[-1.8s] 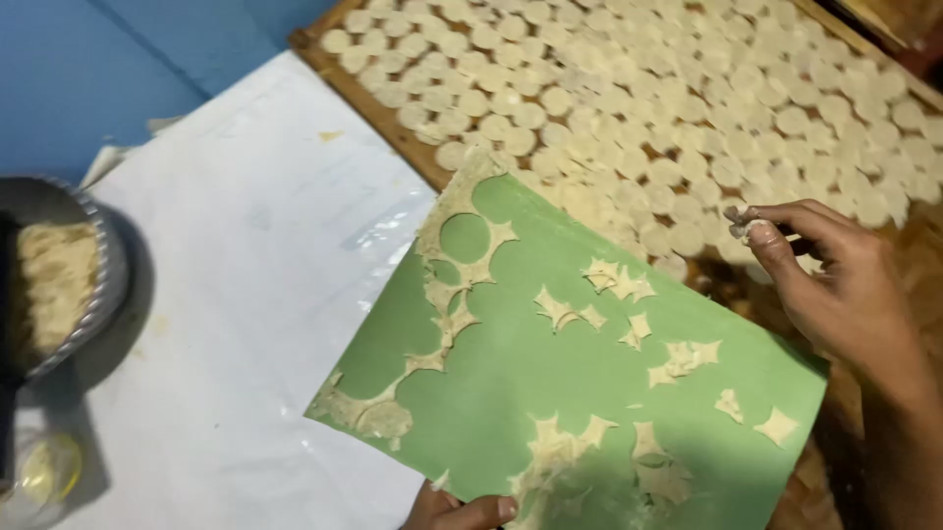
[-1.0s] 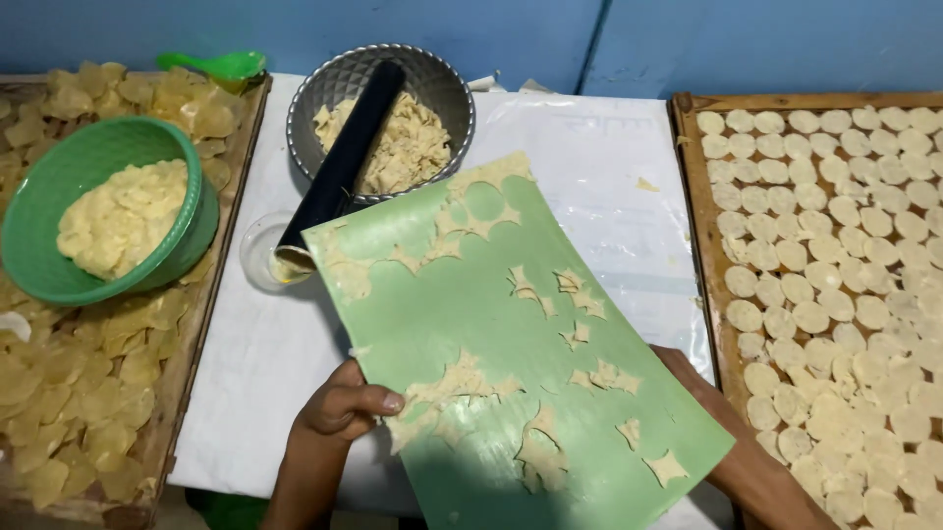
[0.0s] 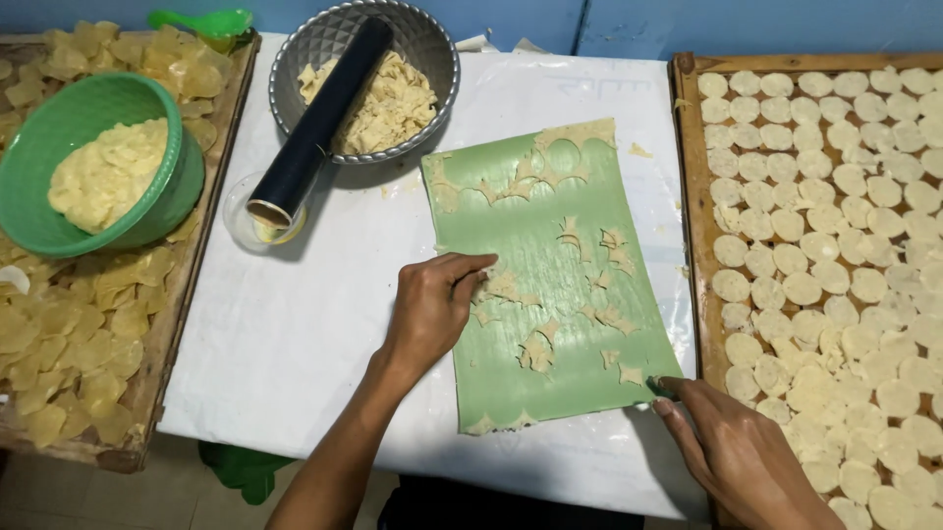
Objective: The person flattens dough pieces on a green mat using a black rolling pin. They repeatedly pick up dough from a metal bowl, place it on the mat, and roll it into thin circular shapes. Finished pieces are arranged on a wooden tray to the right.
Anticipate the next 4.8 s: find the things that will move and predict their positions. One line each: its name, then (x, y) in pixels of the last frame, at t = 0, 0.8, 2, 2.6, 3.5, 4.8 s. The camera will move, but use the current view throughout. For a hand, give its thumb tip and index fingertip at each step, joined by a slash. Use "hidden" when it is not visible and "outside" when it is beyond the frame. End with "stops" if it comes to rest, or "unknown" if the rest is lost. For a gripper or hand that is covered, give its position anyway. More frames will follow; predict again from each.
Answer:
green mat: (545, 283) (520, 267) (527, 272) stops
small white round cutter: (666, 408) (496, 422) (637, 375) (597, 347) (591, 346) (627, 186)
bunch of dough scraps: (538, 287) (538, 287) (538, 287) (543, 298) (538, 301) (523, 308)
left hand: (477, 274)/(494, 259) (458, 388)/(464, 394) (500, 330)/(494, 343) (490, 379)/(483, 338) (551, 352)/(559, 349) (497, 431)/(507, 383)
right hand: (662, 412)/(660, 390) (481, 435)/(495, 403) (615, 395)/(630, 348) (581, 358)/(578, 318) (573, 358)/(579, 324) (612, 183)/(636, 168)

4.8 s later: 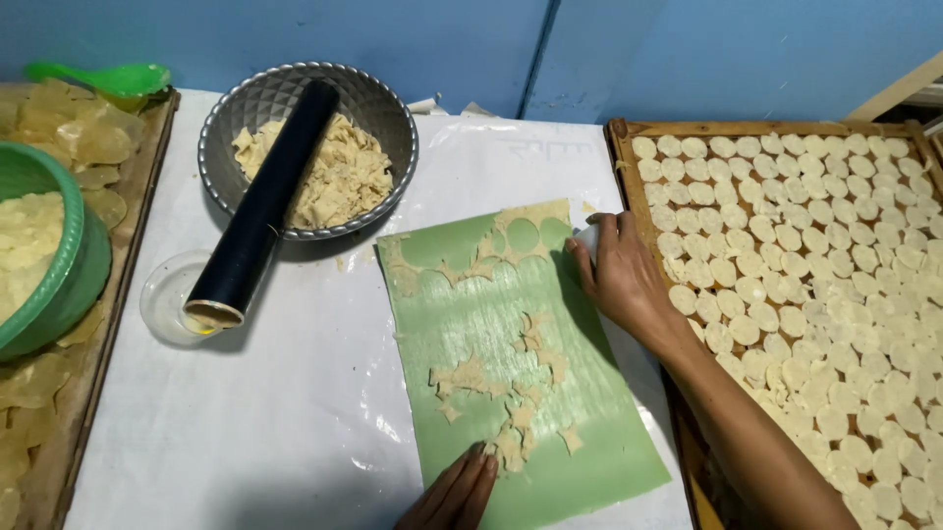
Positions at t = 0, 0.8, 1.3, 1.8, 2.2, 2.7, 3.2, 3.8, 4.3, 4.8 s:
small white round cutter: (586, 243) (553, 224) (549, 246) (489, 246) (432, 246) (433, 307) (533, 290) (466, 328) (586, 338) (628, 429)
bunch of dough scraps: (504, 375) (498, 369) (498, 375) (493, 404) (483, 397) (487, 403) (506, 401) (503, 415) (500, 398) (497, 398)
left hand: (494, 518)/(495, 459) (490, 527)/(489, 469) (476, 521)/(485, 475) (472, 525)/(485, 477) outside/(478, 477) outside/(476, 470) (436, 528)/(485, 467) outside/(484, 464) outside/(478, 457) outside/(477, 456)
right hand: (574, 242)/(592, 226) (544, 230)/(564, 209) (531, 252)/(558, 237) (395, 274)/(421, 257) (425, 253)/(450, 233) (419, 317)/(429, 305) (519, 305)/(531, 280) (449, 340)/(463, 324) (568, 344)/(590, 320) (603, 437)/(621, 408)

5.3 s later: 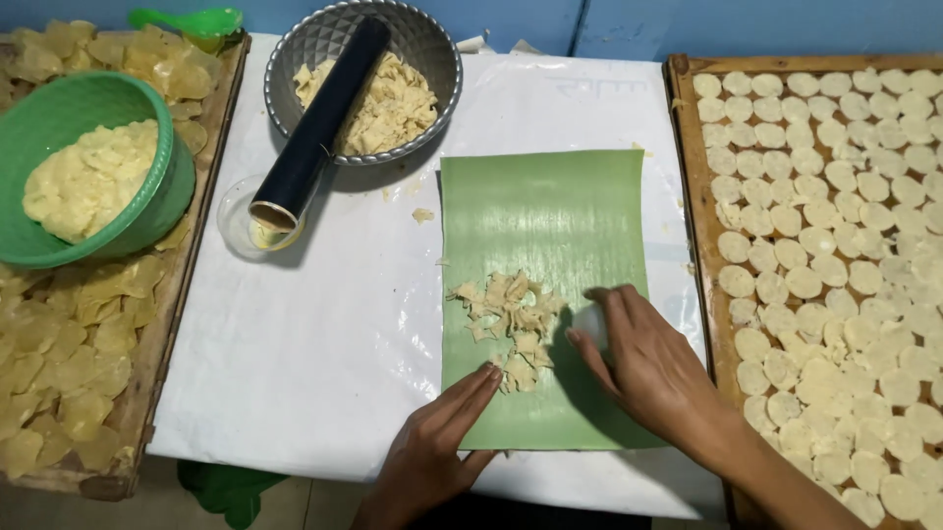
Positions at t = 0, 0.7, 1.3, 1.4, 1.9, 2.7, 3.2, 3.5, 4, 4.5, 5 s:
small white round cutter: (591, 325) (668, 246) stops
bunch of dough scraps: (511, 324) (485, 337) (486, 324) (478, 323) (466, 315) (489, 323) (493, 317) (497, 308) (481, 307) (475, 308) (473, 304)
left hand: (496, 442)/(497, 374) (486, 347)/(490, 336) (515, 345)/(526, 324) (522, 350)/(525, 323) (507, 345)/(507, 342) (430, 245)/(434, 236) (438, 298)/(448, 284) (463, 294)/(471, 284) (502, 300)/(496, 294) (455, 251)/(411, 237) (330, 188)/(285, 159)
right hand: (574, 339)/(585, 296) (659, 252)/(686, 220) (531, 342)/(528, 326) (532, 341)/(528, 328) (518, 351)/(506, 328) (545, 289)/(547, 286) (523, 350)/(534, 288) (537, 336)/(533, 304) (517, 301)/(516, 286) (524, 307)/(518, 281) (476, 321)/(473, 292)

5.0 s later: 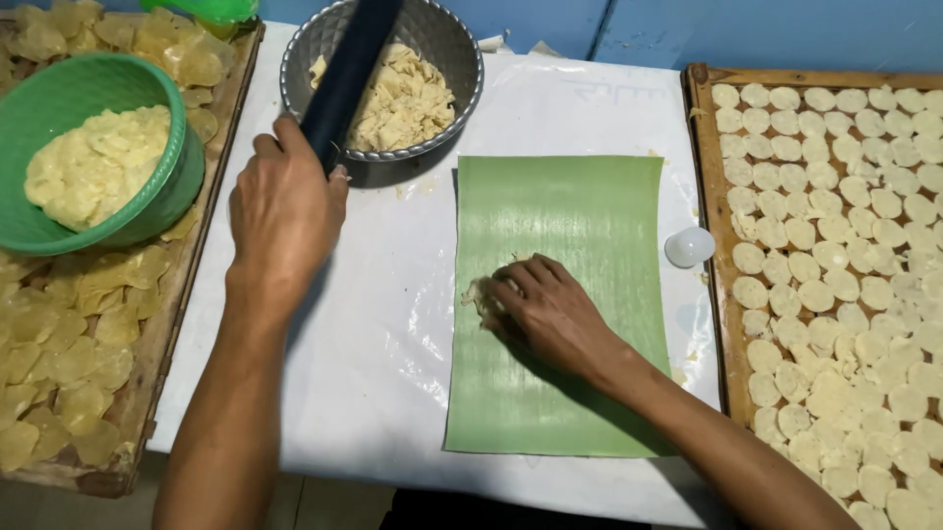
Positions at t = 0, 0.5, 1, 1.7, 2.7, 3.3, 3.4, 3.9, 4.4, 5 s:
green mat: (561, 305) (561, 305) (561, 305) (561, 305) (553, 356) (555, 358) (551, 368) stops
black rolling pin: (337, 91) (446, 231) (480, 314) (458, 312) (435, 283) (448, 288) (468, 311) (486, 306) (493, 280) (498, 290)
bunch of dough scraps: (498, 297) (515, 293) (518, 283) (525, 239) (505, 272) (512, 301) stops
left hand: (340, 172)/(294, 141) (434, 363)/(402, 359) (454, 422)/(427, 393) (463, 414)/(425, 395) (428, 394)/(392, 375) (400, 399)/(386, 360) (408, 404)/(385, 363) (446, 314)/(476, 282) (490, 274)/(463, 225) (483, 318)/(461, 252)
right hand: (484, 315)/(482, 285) (532, 275)/(522, 267) (535, 306)/(525, 271) (560, 244)/(557, 232) (543, 294)/(528, 242) (566, 217)/(550, 199) (582, 248)/(571, 207) (555, 300)/(560, 242) (540, 238)/(544, 193) (539, 270)/(544, 218)

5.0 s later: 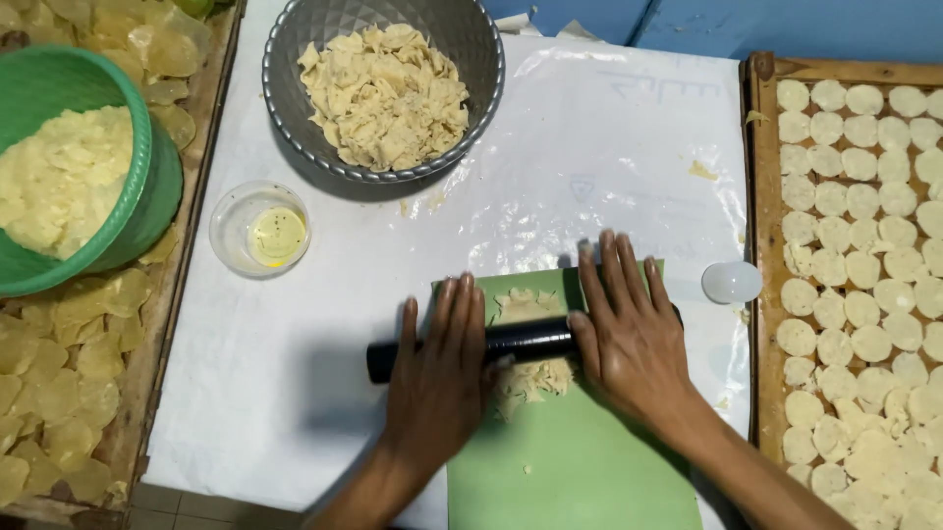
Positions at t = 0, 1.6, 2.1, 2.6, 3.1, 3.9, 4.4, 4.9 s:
black rolling pin: (523, 342) (543, 323) (544, 323) (535, 350) (522, 286) (534, 322) (525, 279) (520, 254)
left hand: (503, 361)/(482, 292) (532, 309)/(487, 241) (528, 304)/(488, 238) (519, 358)/(493, 291) (507, 262)/(463, 212) (513, 358)/(492, 307) (517, 260)/(469, 212) (474, 283)/(460, 231)
right hand: (570, 312)/(579, 250) outside/(893, 324) unknown

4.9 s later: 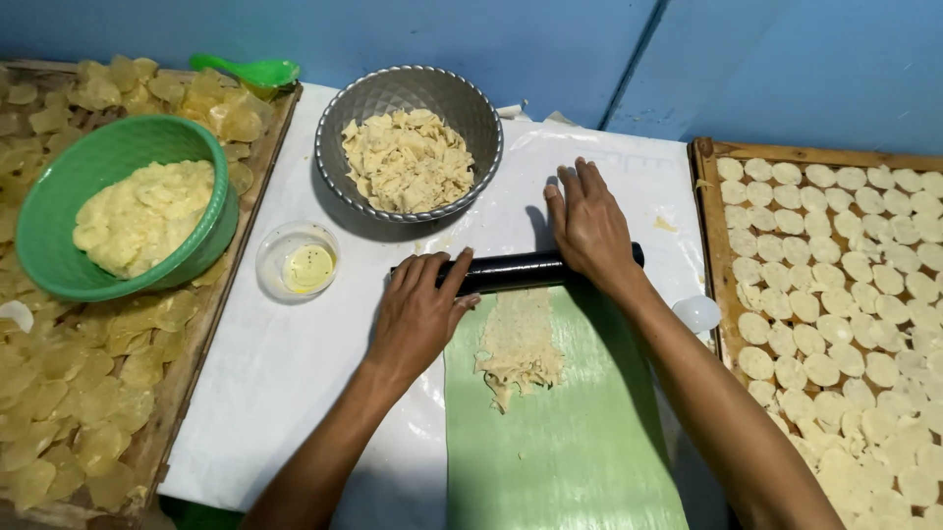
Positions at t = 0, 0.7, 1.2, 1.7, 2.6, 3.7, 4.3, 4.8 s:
black rolling pin: (517, 271) (499, 244) (540, 353) (547, 367) (494, 341) (502, 326) (486, 300) (488, 270)
left hand: (479, 294)/(468, 249) (450, 320)/(423, 288) (495, 414)/(471, 367) (522, 441)/(497, 395) (480, 421)/(442, 372) (483, 343)/(430, 300) (450, 292)/(401, 257) (453, 327)/(426, 279)
right hand: (548, 187)/(560, 170) (579, 354)/(579, 329) (584, 383)/(580, 342) (554, 350)/(540, 305) (488, 270)/(473, 234) (506, 294)/(493, 254) (468, 241)/(468, 218) (557, 244)/(553, 230)

